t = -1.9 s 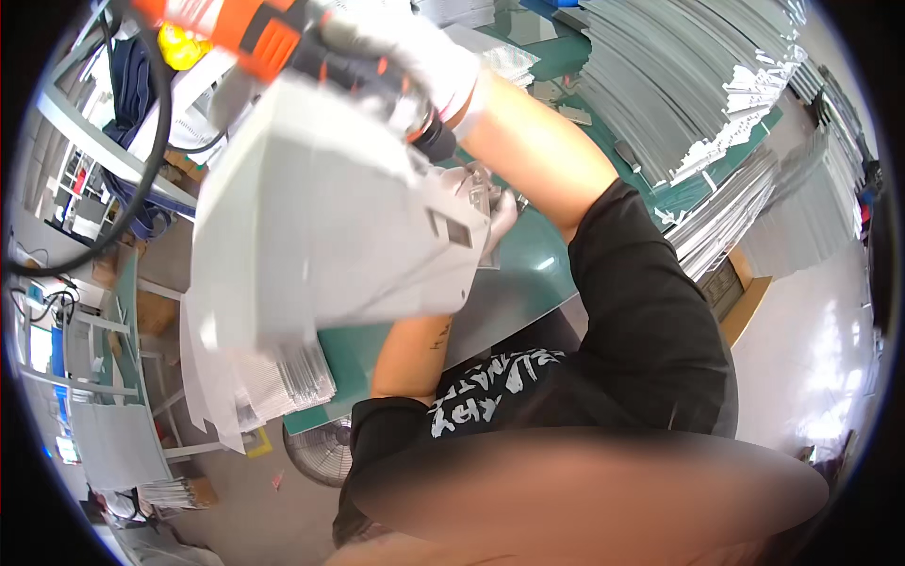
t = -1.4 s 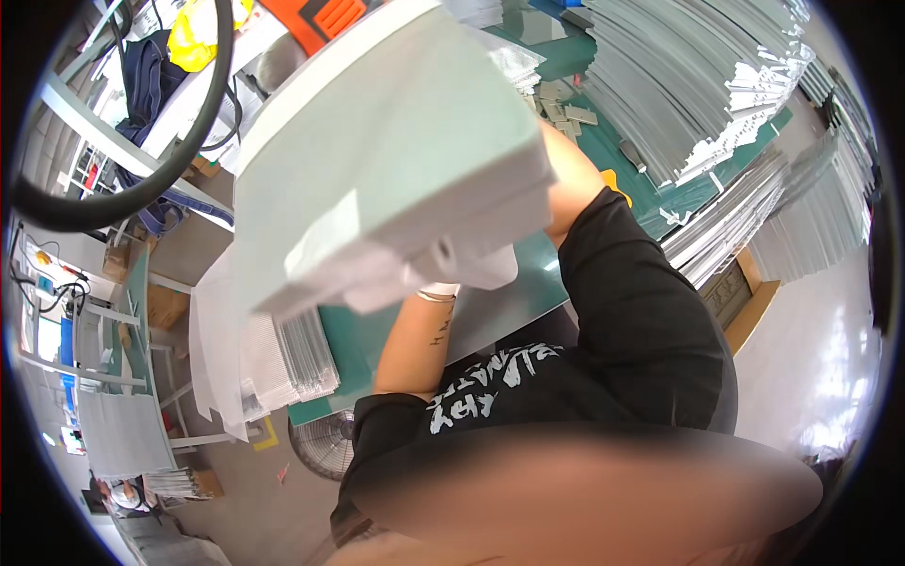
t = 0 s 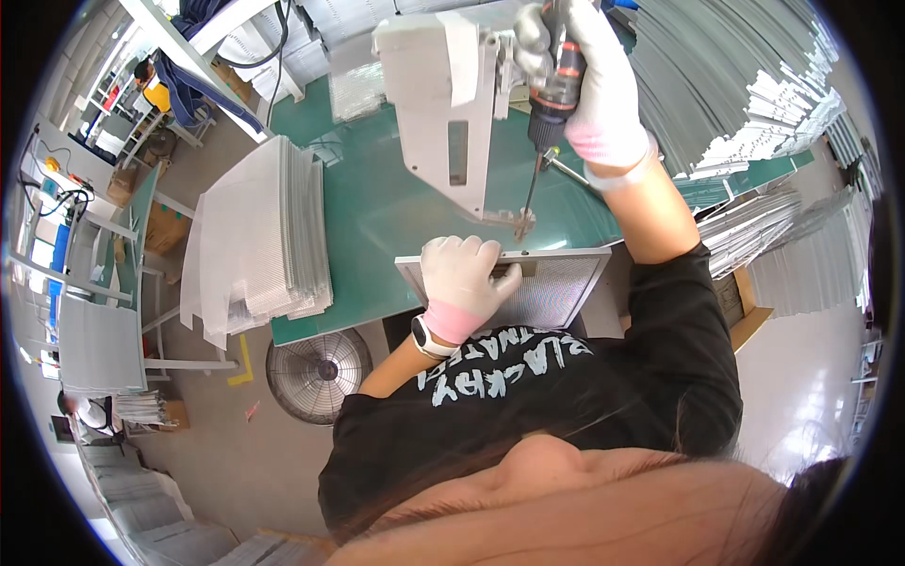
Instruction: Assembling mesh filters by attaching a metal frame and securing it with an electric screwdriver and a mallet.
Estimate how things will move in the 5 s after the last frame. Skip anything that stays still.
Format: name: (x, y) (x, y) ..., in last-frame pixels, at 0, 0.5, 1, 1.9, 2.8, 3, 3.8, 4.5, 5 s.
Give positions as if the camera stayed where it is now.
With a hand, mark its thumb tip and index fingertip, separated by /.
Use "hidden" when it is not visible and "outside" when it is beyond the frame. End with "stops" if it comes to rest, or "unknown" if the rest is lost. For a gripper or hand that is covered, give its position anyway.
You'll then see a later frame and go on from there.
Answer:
orange electric screwdriver with screw feeder: (559, 71) (542, 97) (556, 109) (634, 38) (612, 27) stops
metal-framed mesh filter: (526, 287) (528, 282) (541, 289) (458, 234) (426, 242) stops
small mallet with black handle: (577, 177) (577, 177) (577, 177) (577, 177) (535, 161) (535, 161) (419, 183) (447, 285) (448, 292)
left hand: (509, 266)/(493, 258) (513, 268)/(496, 259) (528, 279)/(530, 250) (446, 139)/(427, 124) (408, 343)/(401, 322) (402, 334)/(406, 320) (416, 334)/(422, 320) (418, 337)/(427, 316) (420, 325)/(432, 311)
right hand: (579, 0)/outside (544, 72)/(513, 59) (574, 119)/(512, 87) outside (553, 179)/(542, 153) (550, 178)/(539, 153) (442, 197)/(422, 175) (483, 301)/(455, 282) (487, 306)/(461, 288)

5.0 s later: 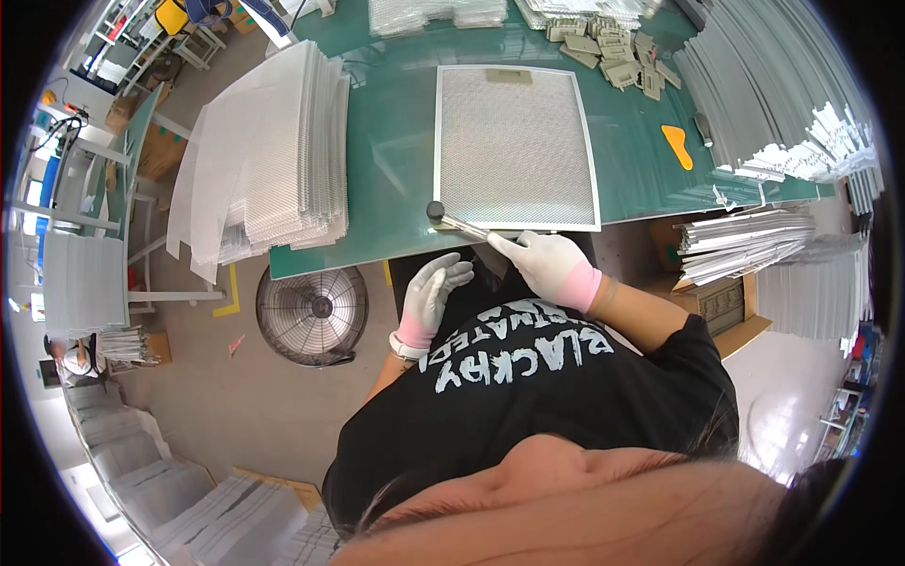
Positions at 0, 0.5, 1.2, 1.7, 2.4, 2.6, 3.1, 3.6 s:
metal-framed mesh filter: (513, 147) (513, 147) (519, 149) (524, 171) (511, 109) (505, 104) (469, 94) (461, 90)
small mallet with black handle: (489, 236) (564, 197) (637, 253) (649, 211) (686, 206) (609, 169) (726, 135) (773, 118)
left hand: (441, 269)/(455, 255) (436, 259)/(439, 242) (454, 256)/(447, 220) (461, 236)/(478, 221) (572, 86)/(577, 70) (560, 78)/(560, 66) (596, 117)/(574, 71) (601, 101)/(577, 84)
right hand: (521, 258)/(496, 234) (582, 236)/(571, 196) (648, 281)/(643, 249) (652, 244)/(656, 210) (667, 222)/(687, 197) (598, 208)/(614, 159) (714, 179)/(727, 128) (763, 170)/(770, 110)

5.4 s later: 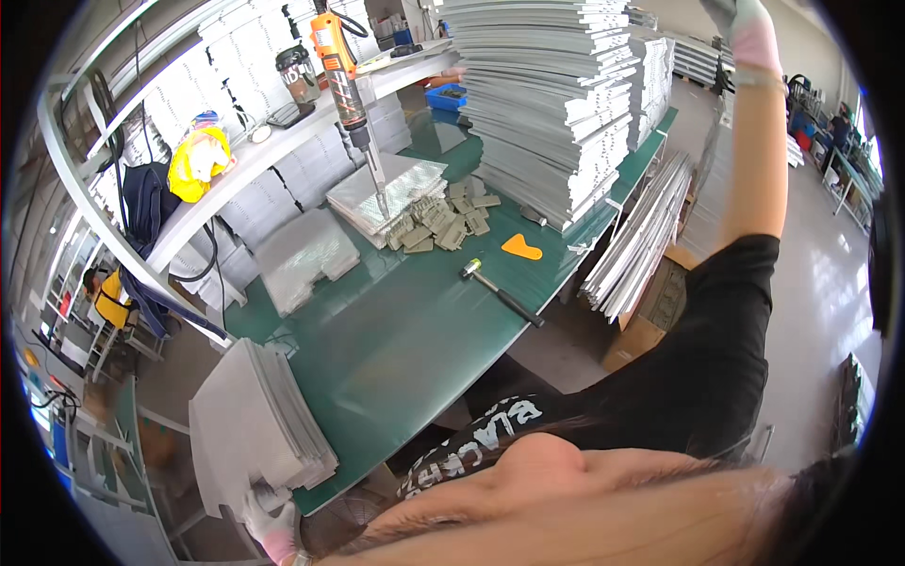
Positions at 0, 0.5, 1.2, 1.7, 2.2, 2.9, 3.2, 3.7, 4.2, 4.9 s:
notched flat mesh sheet: (243, 420) (244, 423) (179, 427) (374, 343) (393, 347) stops
left hand: (283, 501)/(248, 486) (277, 494)/(252, 476) (222, 490)/(210, 478) (462, 369)/(458, 349) (291, 287)/(278, 291) (259, 274)/(249, 263) (255, 266)/(253, 262) (259, 277)/(257, 274) (275, 302)/(271, 291) (266, 290)/(253, 277)
right hand: outside outside (539, 205)/(523, 197) (430, 336)/(415, 326) (447, 327)/(426, 322) (447, 330)/(425, 323) unknown

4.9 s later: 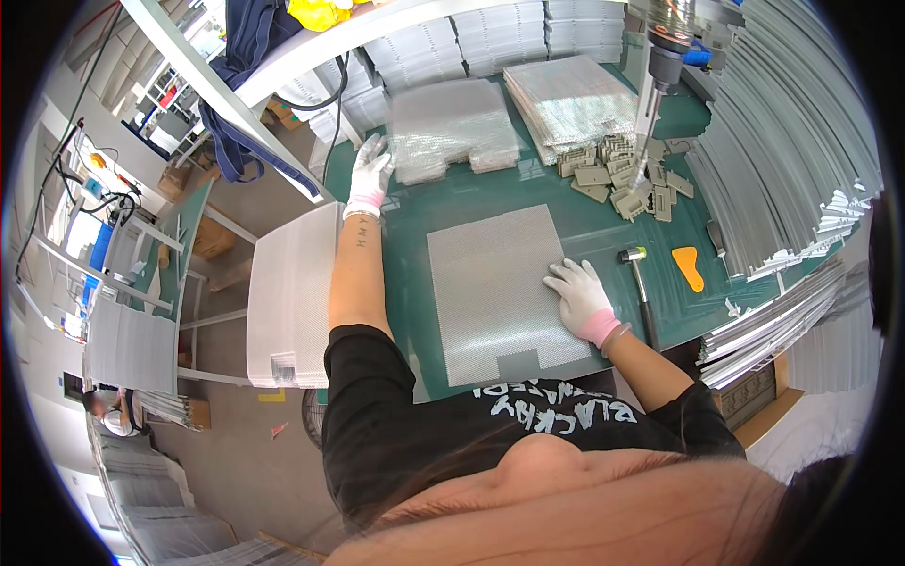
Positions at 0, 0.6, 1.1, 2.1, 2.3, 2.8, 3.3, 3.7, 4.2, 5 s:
left hand: (386, 155)/(376, 134) (395, 160)/(394, 151) (397, 156)/(395, 149) (403, 158)/(396, 156) (399, 154)/(395, 152) (411, 168)/(402, 153) (400, 155)/(403, 148) (406, 149)/(398, 150) (407, 170)/(401, 148) (415, 176)/(401, 147)

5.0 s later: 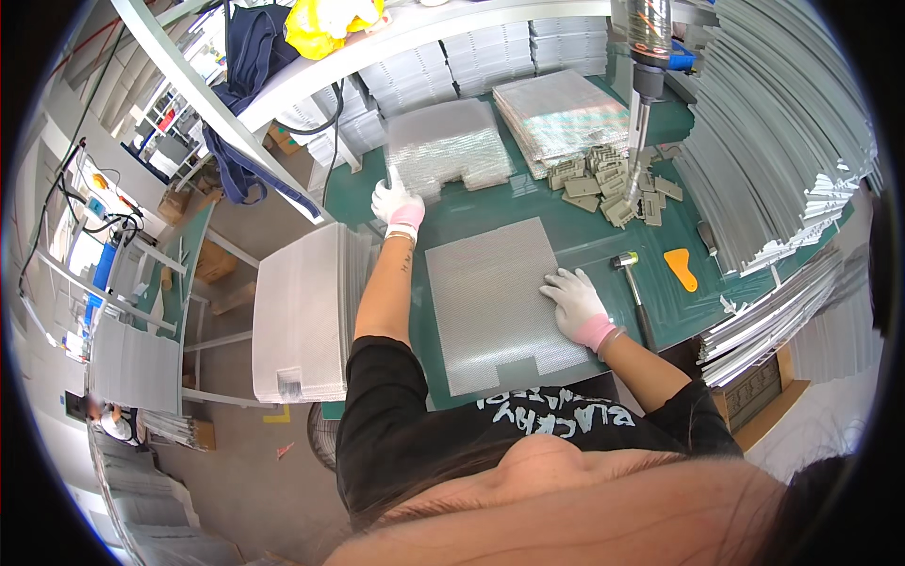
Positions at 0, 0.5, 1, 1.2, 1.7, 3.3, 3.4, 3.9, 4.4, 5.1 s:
notched corrugated mesh sheet: (447, 146) (443, 142) (438, 131) (439, 129) (422, 139) (494, 302) (495, 301) (501, 293) stops
notched shiny mesh sheet: (563, 113) (563, 113) (563, 113) (563, 113) (563, 113) (563, 113) (563, 113) (563, 113) (556, 108) (469, 268)
left hand: (410, 195)/(396, 168) (377, 155)/(390, 145) (379, 141)/(374, 130) (387, 148)/(383, 136) (372, 160)/(371, 149) (463, 363)/(430, 333) (463, 363)/(429, 333) (464, 354)/(455, 322) (452, 366)/(426, 335) (463, 342)/(452, 311)

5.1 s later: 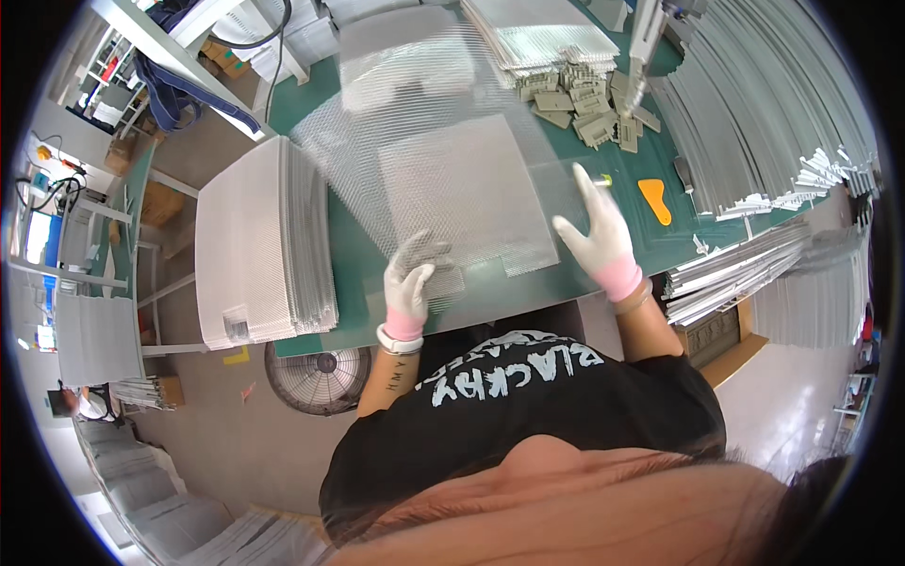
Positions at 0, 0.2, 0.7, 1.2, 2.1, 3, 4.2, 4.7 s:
notched shiny mesh sheet: (431, 177) (450, 189) (461, 202) (463, 202) (466, 236) (467, 249) stops
gray-green plastic latch: hidden hidden hidden hidden (597, 145) (515, 361) (501, 333) (498, 334)
left hand: (421, 262)/(408, 227) (423, 256)/(370, 227) (441, 259)/(405, 221) (439, 258)/(404, 219) (454, 328)/(470, 326) (414, 332)/(429, 328) (464, 341)/(472, 322) (462, 340)/(474, 331)
right hand: (559, 222)/(579, 163) (549, 229)/(571, 172) (540, 235)/(556, 190) (540, 234)/(546, 205) (593, 156)/(608, 142) (534, 337)/(526, 326) (507, 332)/(493, 326) (499, 333)/(498, 333)

